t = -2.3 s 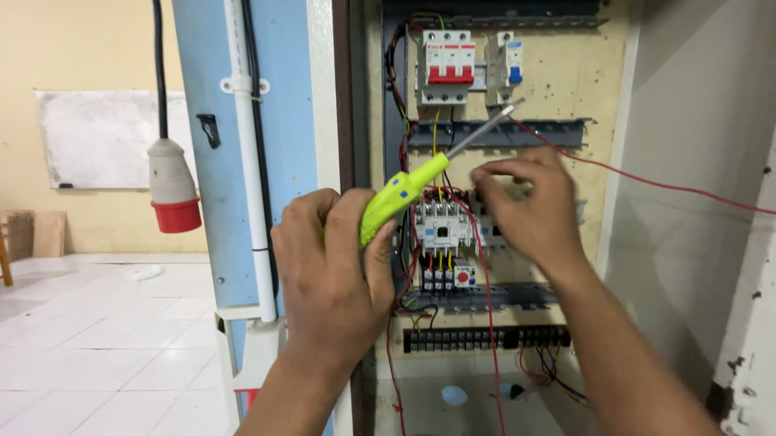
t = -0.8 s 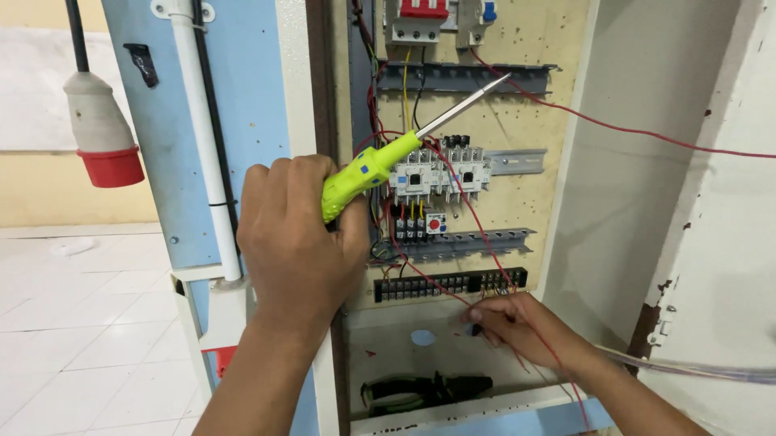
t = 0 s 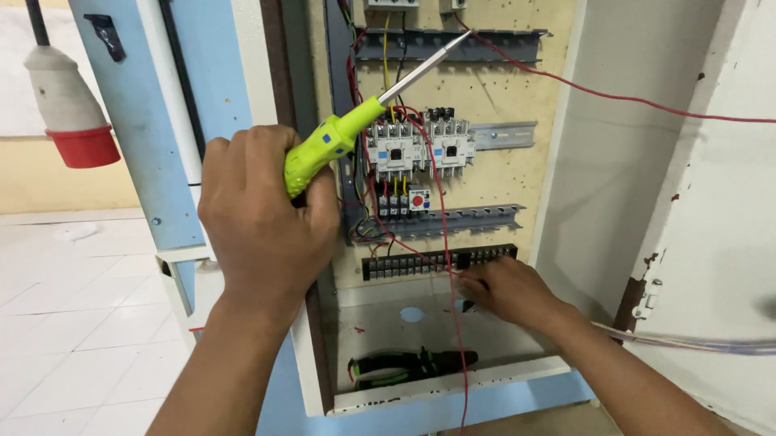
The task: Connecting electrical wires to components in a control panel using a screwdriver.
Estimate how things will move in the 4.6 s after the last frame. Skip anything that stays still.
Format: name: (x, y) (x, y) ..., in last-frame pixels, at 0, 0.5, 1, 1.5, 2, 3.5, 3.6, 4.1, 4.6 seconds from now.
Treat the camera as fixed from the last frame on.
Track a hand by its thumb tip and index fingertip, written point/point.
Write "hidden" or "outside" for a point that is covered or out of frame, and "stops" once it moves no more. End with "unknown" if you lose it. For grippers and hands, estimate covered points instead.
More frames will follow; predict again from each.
lime-green screwdriver: (361, 117) (387, 167) (451, 294) (369, 232) (358, 226) (400, 186) (380, 154) (338, 146) (326, 128)
red wire: (403, 246) (372, 223) (376, 236) (397, 238) (398, 230) (425, 225) (422, 224) (407, 225) (399, 232)
left hand: (299, 167)/(296, 155) (312, 193)/(307, 191) (409, 306)/(415, 287) (370, 250)/(355, 230) (369, 233)/(376, 237) (394, 171)/(380, 161) (385, 164)/(371, 149) (353, 165)/(364, 171) (350, 151)/(344, 149)
right hand: (463, 281)/(467, 293) (459, 275)/(472, 291) (469, 276)/(470, 286) (470, 236)/(461, 227) (478, 230)/(472, 222) (496, 231)/(492, 227) (495, 229)/(491, 224) stops

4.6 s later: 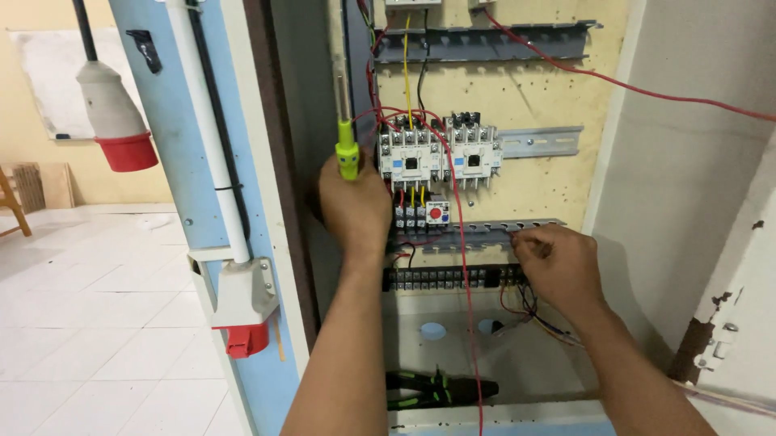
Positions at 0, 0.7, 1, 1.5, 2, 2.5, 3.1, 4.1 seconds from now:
lime-green screwdriver: (346, 136) (353, 162) (347, 131) (348, 110) (374, 69) (362, 39) (369, 38) (381, 32)
left hand: (368, 159)/(364, 156) (375, 158)/(382, 163) (374, 151)/(380, 146) (375, 140)/(371, 131) (379, 109)/(382, 102) (360, 100)/(373, 105) (358, 95)/(361, 91) (389, 80)/(354, 73)

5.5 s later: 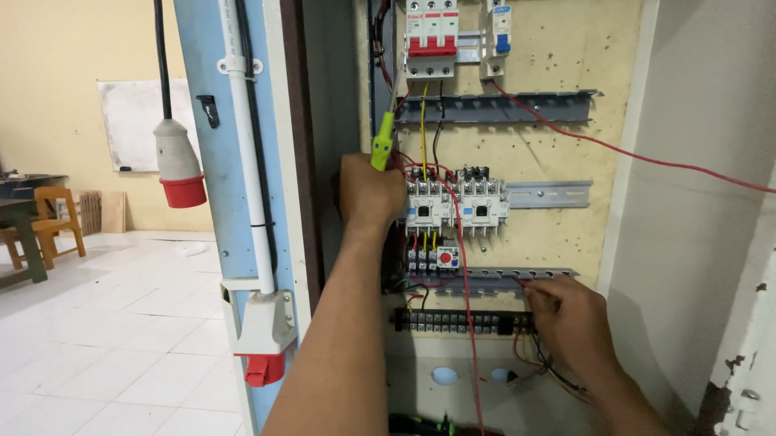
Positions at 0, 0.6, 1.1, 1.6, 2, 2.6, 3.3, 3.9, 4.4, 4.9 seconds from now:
lime-green screwdriver: (386, 128) (386, 151) (388, 142) (381, 143) (393, 145) (376, 156) (389, 296) (361, 221) (376, 203) (382, 175)
left hand: (392, 173)/(397, 181) (385, 199)/(400, 190) (387, 186)/(401, 178) (396, 176)/(403, 178) (393, 190)/(403, 178) (382, 194)/(391, 176) (415, 295)/(414, 314) (396, 214)/(399, 218) (393, 215)/(399, 213) (394, 194)/(393, 192)

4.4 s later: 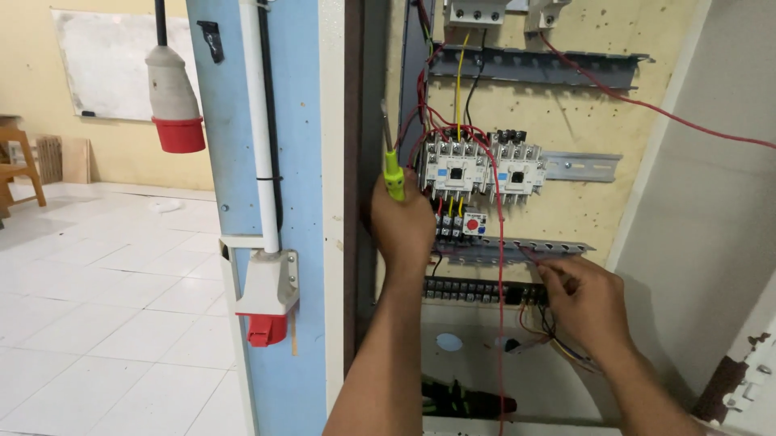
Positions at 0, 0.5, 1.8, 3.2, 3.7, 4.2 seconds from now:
lime-green screwdriver: (392, 166) (399, 136) (420, 106) (436, 132) (428, 131) (432, 111)
left hand: (410, 181)/(414, 178) (412, 158)/(408, 156) (422, 153)/(417, 132) (427, 173)/(422, 139) (420, 166)/(426, 136) (423, 140)/(429, 116)

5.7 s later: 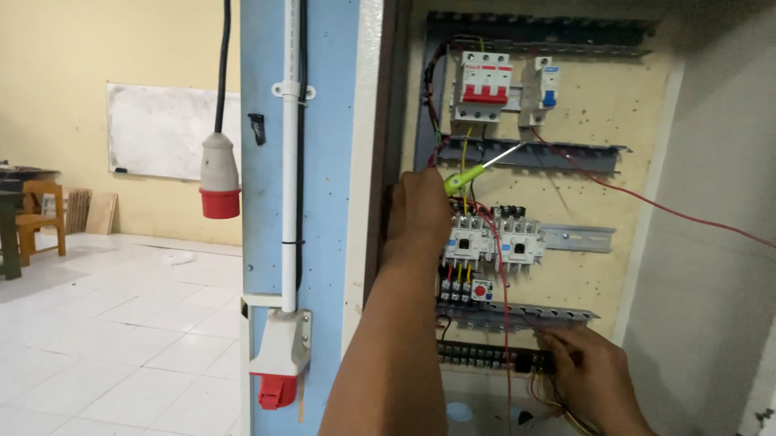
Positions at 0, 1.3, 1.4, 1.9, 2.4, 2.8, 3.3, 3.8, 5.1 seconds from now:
lime-green screwdriver: (469, 176) (402, 158) (400, 156) (401, 156) (431, 151) (420, 149) (418, 150) (459, 146) (500, 174)
left hand: (417, 214)/(436, 201) (401, 195)/(404, 207) (401, 195)/(406, 204) (410, 199)/(412, 201) (423, 195)/(422, 198) (415, 195)/(424, 193) (412, 199)/(420, 197) (432, 185)/(436, 166) (438, 198)/(450, 189)
right hand: (550, 340)/(539, 329) (532, 344)/(519, 328) (534, 341)/(522, 329) (536, 341)/(524, 325) (536, 344)/(526, 329) (538, 341)/(526, 326) (537, 342)/(526, 325) (537, 343)/(525, 323) (543, 344)/(533, 326)

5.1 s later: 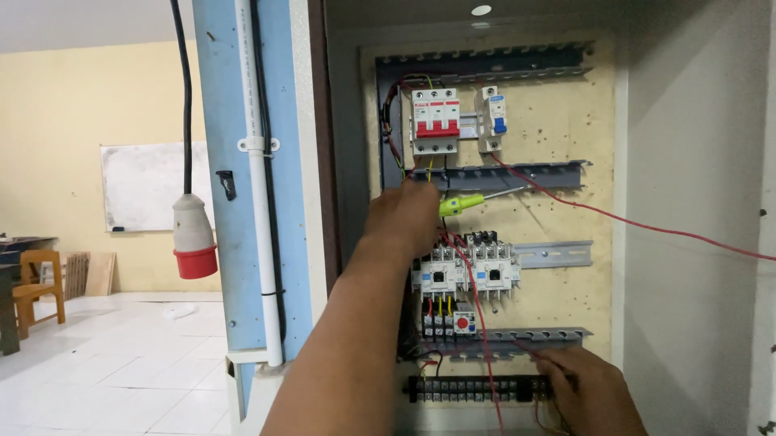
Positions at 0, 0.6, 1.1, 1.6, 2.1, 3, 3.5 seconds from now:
lime-green screwdriver: (470, 201) (463, 177) (460, 176) (452, 158) (453, 167) (464, 185) (469, 205)
left hand: (414, 231)/(425, 221) (439, 221)/(436, 207) (442, 216)/(448, 204) (428, 202)/(428, 186) (434, 210)/(430, 191) (431, 209)/(439, 193) (436, 231)/(453, 206)

